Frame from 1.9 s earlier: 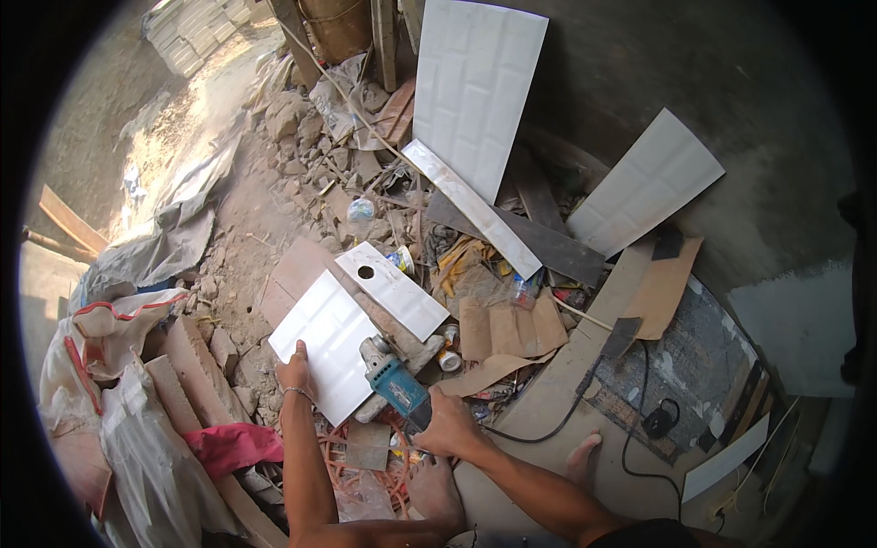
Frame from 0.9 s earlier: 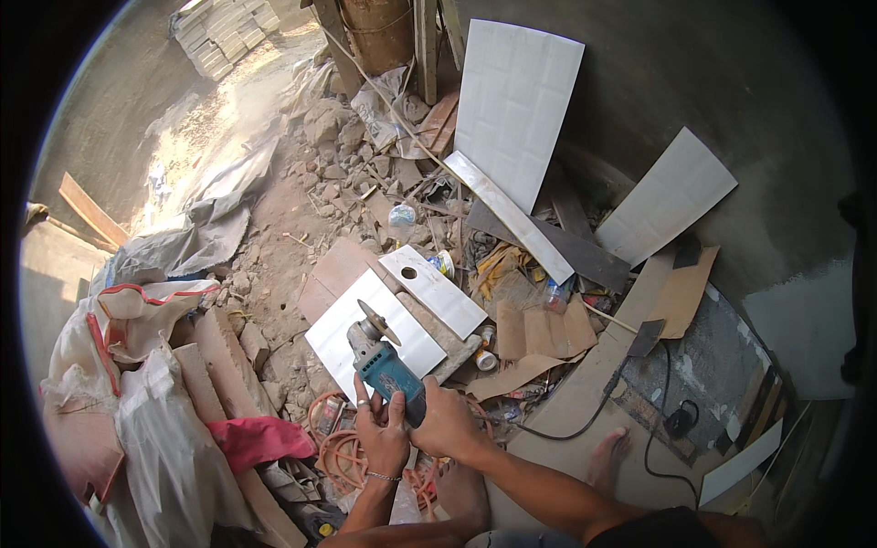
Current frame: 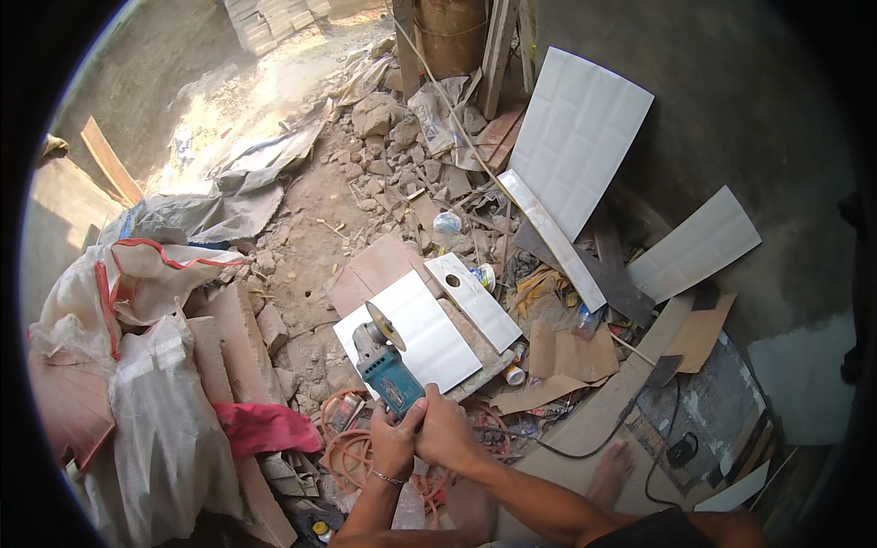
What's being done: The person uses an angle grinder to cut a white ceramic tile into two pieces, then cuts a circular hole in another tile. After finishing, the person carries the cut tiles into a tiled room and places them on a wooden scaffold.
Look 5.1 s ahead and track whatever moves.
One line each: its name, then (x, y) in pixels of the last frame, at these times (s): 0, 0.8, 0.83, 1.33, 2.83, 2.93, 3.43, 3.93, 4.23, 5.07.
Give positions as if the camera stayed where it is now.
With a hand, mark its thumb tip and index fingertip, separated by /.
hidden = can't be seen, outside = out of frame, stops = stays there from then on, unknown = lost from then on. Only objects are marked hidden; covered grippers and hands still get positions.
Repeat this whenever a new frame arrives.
teal angle grinder with yellow disc: (392, 379) (335, 415) (336, 415) (347, 401) (342, 392) (368, 378) (745, 373) (717, 420) (717, 394) (717, 399)
square white ceramic tile: (415, 337) (415, 337) (415, 337) (415, 337) (415, 337) (415, 337) (415, 337) (391, 339) (384, 338) (404, 344)
white tile piece with circular hole: (473, 301) (474, 288) (478, 283) (560, 200) (563, 208) stops
left hand: (415, 397)/(406, 385) (347, 431)/(360, 413) (350, 434)/(361, 415) (366, 427)/(376, 403) (372, 419)/(386, 387) (391, 409)/(406, 365) (401, 313)/(385, 292) (343, 326)/(341, 336) (338, 327)/(338, 333) (388, 361)/(367, 353)
right hand: (411, 425)/(430, 403) (479, 326)/(513, 293) (488, 324)/(521, 288) (572, 239)/(592, 203) (384, 453)/(401, 416) (388, 446)/(404, 399) (696, 434)/(731, 398) (673, 434)/(688, 437) (678, 404)/(689, 416) (662, 459)/(690, 440)

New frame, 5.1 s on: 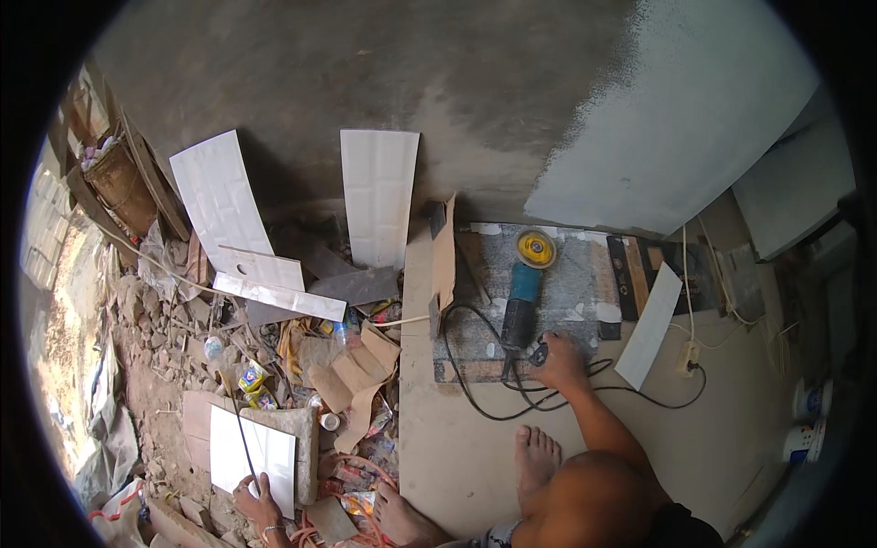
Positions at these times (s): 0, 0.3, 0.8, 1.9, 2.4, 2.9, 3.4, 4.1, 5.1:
square white ceramic tile: (254, 459) (253, 461) (250, 462) (163, 402) hidden hidden hidden hidden hidden
narrow white tile strip: (650, 326) (650, 326) (650, 326) (768, 453) hidden hidden hidden hidden (850, 370)
small round black object: (540, 353) (515, 329) (466, 295) (466, 295) hidden hidden hidden hidden hidden
left hand: (263, 476)/(251, 480) (244, 490)/(235, 494) (232, 475)/(220, 477) (119, 427)/(98, 397) unknown
right hand: (534, 367)/(547, 330) (506, 343)/(527, 308) (568, 309)/(587, 295) (746, 475)/(710, 509) unknown

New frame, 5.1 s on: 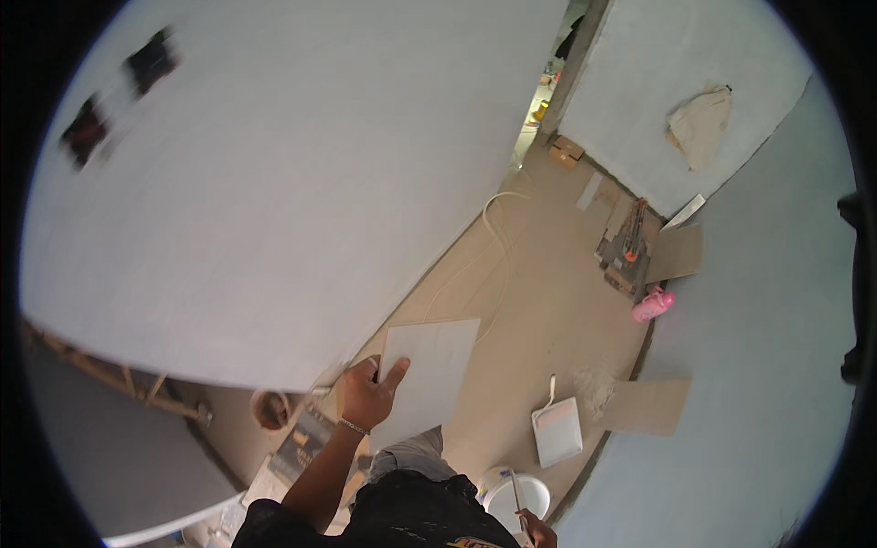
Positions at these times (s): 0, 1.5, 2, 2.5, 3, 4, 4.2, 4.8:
square white ceramic tile: (425, 379) (575, 84) (527, 61) (476, 41) (486, 24) (558, 33) (568, 40) (581, 50)
narrow white tile strip: (519, 501) (607, 164) (554, 103) (532, 82) (535, 81) (570, 55) (579, 57) (588, 61)
left hand: (407, 360)/(380, 385) (574, 83)/(567, 88) (522, 56)/(521, 64) (473, 36)/(470, 40) (483, 20)/(479, 22) (557, 31)/(554, 31) (568, 37)/(566, 38) (580, 47)/(576, 46)
right hand: (518, 511)/(519, 520) (606, 166)/(609, 180) (566, 108)/(562, 112) (540, 90)/(535, 91) (533, 83)/(534, 91) (563, 56)/(559, 58) (569, 57)/(566, 58) (578, 59)/(576, 61)

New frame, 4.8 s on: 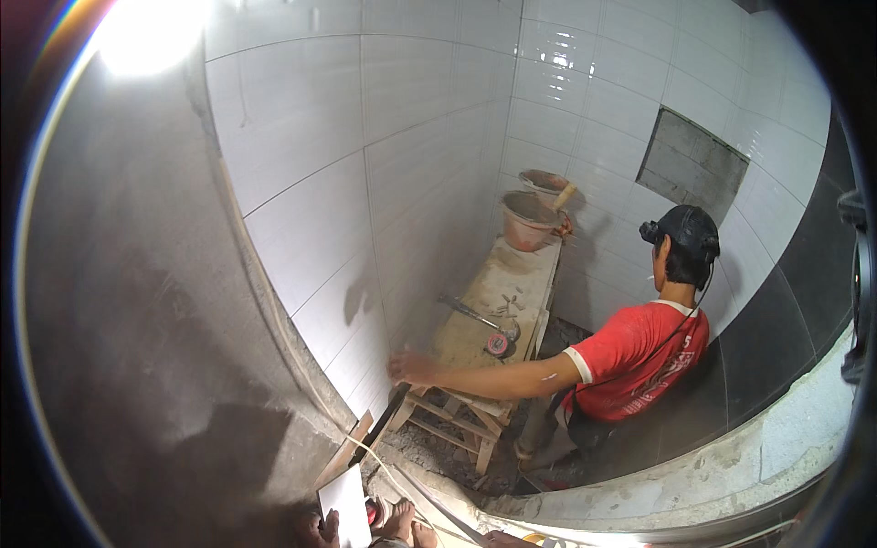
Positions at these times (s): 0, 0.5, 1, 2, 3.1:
square white ceramic tile: (345, 510) (357, 469) (343, 461) (365, 446) (427, 451)
narrow white tile strip: (445, 511) (449, 452) (498, 343) (504, 322) (504, 322)
left hand: (333, 512)/(323, 523) (347, 470)/(331, 478) (328, 454)/(316, 463) (337, 426)/(339, 431) (388, 461)/(392, 447)
right hand: outside (491, 536)/(484, 499) (471, 368)/(526, 372) (515, 378)/(541, 381) (496, 479)/(487, 475)

